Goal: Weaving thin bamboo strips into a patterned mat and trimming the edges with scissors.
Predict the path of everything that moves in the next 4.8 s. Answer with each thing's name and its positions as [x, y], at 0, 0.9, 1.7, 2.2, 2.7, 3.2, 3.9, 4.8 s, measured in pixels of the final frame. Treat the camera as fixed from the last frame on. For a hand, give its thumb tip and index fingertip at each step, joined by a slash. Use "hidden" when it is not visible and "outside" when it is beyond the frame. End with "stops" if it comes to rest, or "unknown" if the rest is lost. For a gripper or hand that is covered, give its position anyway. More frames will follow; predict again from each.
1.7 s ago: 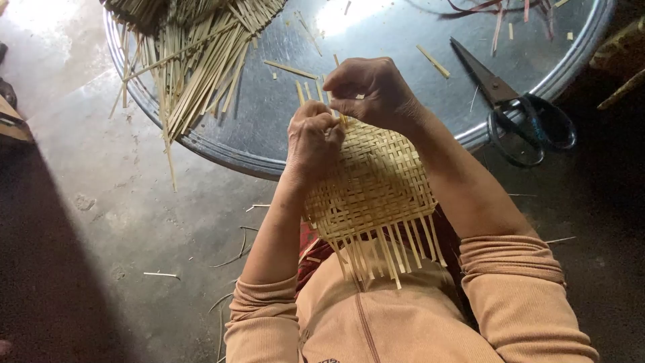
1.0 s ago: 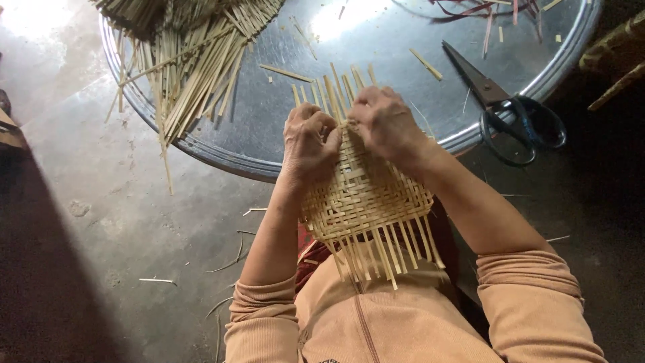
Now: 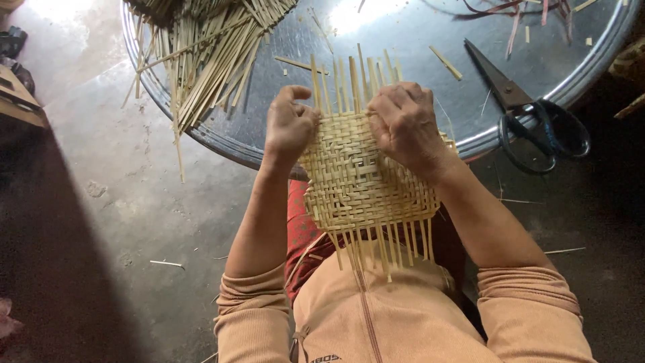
woven bamboo mat: [369, 169] [366, 161] [367, 159] [367, 170] [363, 176] [364, 175] [368, 168] [353, 133]
left hand: [317, 113]/[310, 94] [307, 109]/[303, 82] [309, 92]/[311, 67] [370, 75]/[353, 110] [359, 114]/[352, 124] [358, 119]/[351, 130] [372, 67]/[361, 74] [370, 41]/[368, 55]
right hand: [377, 113]/[373, 115] [405, 91]/[400, 75] [411, 102]/[411, 84] [403, 101]/[392, 99] [392, 113]/[392, 107] [390, 117]/[390, 116] [390, 83]/[388, 85] [389, 48]/[388, 56]

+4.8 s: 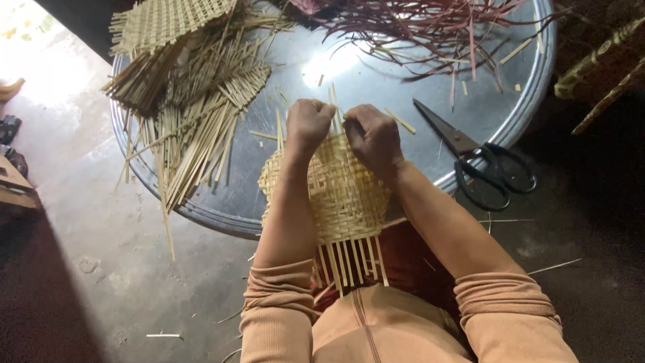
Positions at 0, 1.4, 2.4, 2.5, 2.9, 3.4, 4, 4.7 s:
woven bamboo mat: [328, 190] [331, 179] [319, 191] [316, 190] [313, 179] [305, 151] [298, 164] [302, 161]
left hand: [332, 109]/[332, 119] [315, 127]/[312, 140] [312, 138]/[309, 120] [313, 136]/[311, 121] [316, 117]/[323, 116] [320, 105]/[325, 109] [318, 110]/[326, 117] [312, 119]/[314, 122]
right hand: [346, 118]/[346, 124] [353, 152]/[348, 145] [337, 159]/[328, 150] [330, 151]/[329, 148] [327, 130]/[331, 134] [319, 100]/[317, 102] [314, 109]/[311, 109] [325, 122]/[324, 123]

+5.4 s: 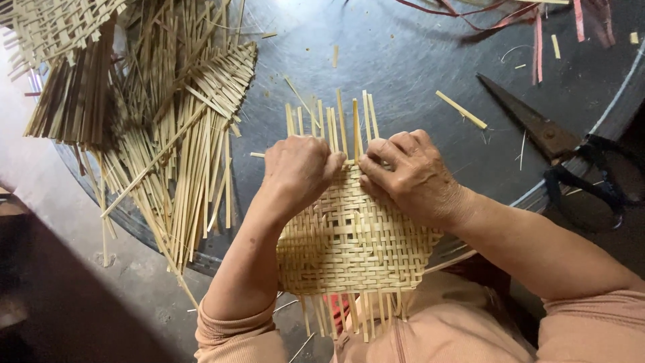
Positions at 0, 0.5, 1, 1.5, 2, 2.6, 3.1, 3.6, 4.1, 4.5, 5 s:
left hand: [339, 156]/[321, 174] [338, 159]/[321, 182] [323, 138]/[328, 146] [330, 141]/[323, 147] [330, 148]/[321, 156] [335, 143]/[331, 148] [327, 157]/[328, 156] [336, 164]/[338, 163] [330, 155]/[318, 163] [334, 149]/[326, 152] [339, 152]/[329, 149]
right hand: [358, 174]/[368, 166] [359, 171]/[370, 168] [338, 173]/[342, 169] [342, 166]/[342, 159] [344, 163]/[342, 159] [345, 166]/[343, 162] [345, 165]/[343, 157] [341, 179]/[342, 179] [338, 178]/[342, 181] [344, 179]/[353, 173] [339, 186]/[348, 182]

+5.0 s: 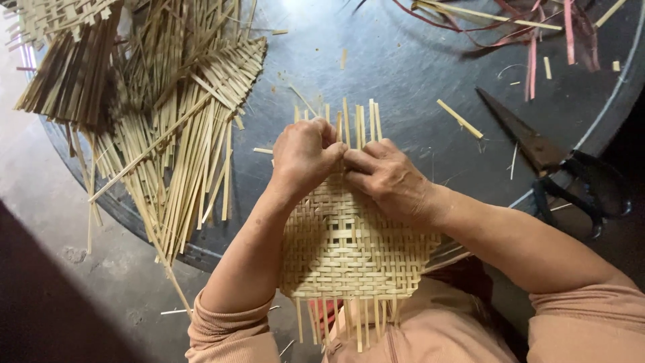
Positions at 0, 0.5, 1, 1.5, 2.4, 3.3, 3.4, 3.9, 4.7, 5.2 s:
woven bamboo mat: [352, 233] [353, 235] [351, 232] [349, 232] [356, 218] [356, 217] [357, 217] [357, 214] [375, 207] [378, 206]
left hand: [343, 150]/[334, 147] [347, 152]/[332, 150] [345, 158]/[332, 151] [317, 125]/[313, 117] [325, 172]/[316, 162] [287, 144]/[286, 143] [286, 141]/[284, 142] [262, 136]/[262, 142] [317, 144]/[320, 143] [317, 142]/[317, 149]
right hand: [342, 183]/[351, 180] [350, 182]/[352, 180] [365, 188]/[356, 178] [363, 187]/[355, 174] [372, 155]/[358, 157] [350, 146]/[342, 144] [349, 145]/[344, 141] [352, 144]/[354, 140] [347, 174]/[345, 166] [350, 169]/[347, 167]

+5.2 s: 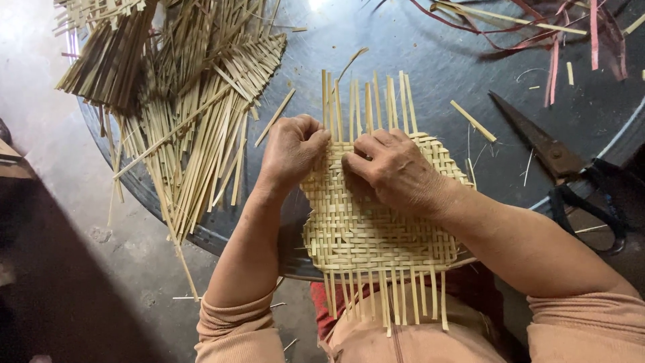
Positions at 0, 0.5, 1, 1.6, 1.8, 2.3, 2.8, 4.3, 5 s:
woven bamboo mat: [381, 204] [379, 200] [373, 198] [370, 198] [369, 199] [370, 198] [369, 205] [374, 226] [372, 223]
left hand: [326, 137]/[325, 144] [329, 137]/[331, 132] [324, 135]/[321, 133] [322, 124]/[317, 129] [322, 129]/[314, 126] [324, 133]/[325, 121] [323, 120]/[320, 124] [326, 168]/[324, 171] [321, 170]/[322, 164]
right hand: [355, 165]/[352, 163] [356, 132]/[354, 131] [351, 135]/[357, 137] [346, 141]/[354, 139] [347, 140]/[355, 139] [354, 129]/[357, 136] [332, 66]/[332, 65] [339, 123]/[340, 107] [357, 138]/[356, 130]

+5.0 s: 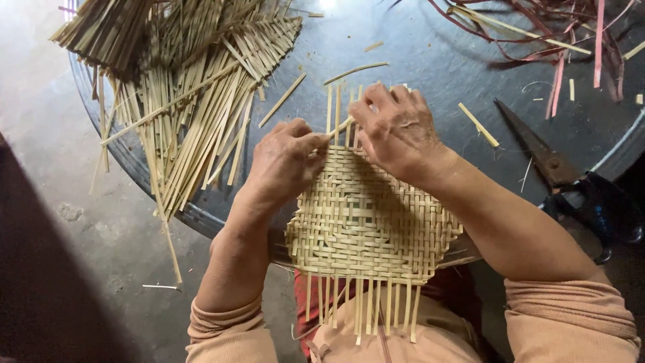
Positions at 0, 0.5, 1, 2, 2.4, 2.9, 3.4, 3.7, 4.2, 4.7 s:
left hand: [322, 157]/[324, 151] [325, 157]/[329, 150] [323, 157]/[328, 148] [353, 139]/[343, 145] [352, 136]/[345, 146] [359, 142]/[352, 144] [356, 157]/[354, 153] [358, 158]/[355, 157] [374, 149]/[371, 154] [372, 143]/[373, 147]
right hand: [363, 128]/[362, 120] [373, 121]/[371, 126] [362, 133]/[361, 134] [364, 107]/[359, 117] [367, 95]/[372, 105] [369, 139]/[367, 138] [388, 127]/[389, 116] [393, 152]/[409, 164] [392, 117]/[390, 122] [392, 98]/[402, 93]

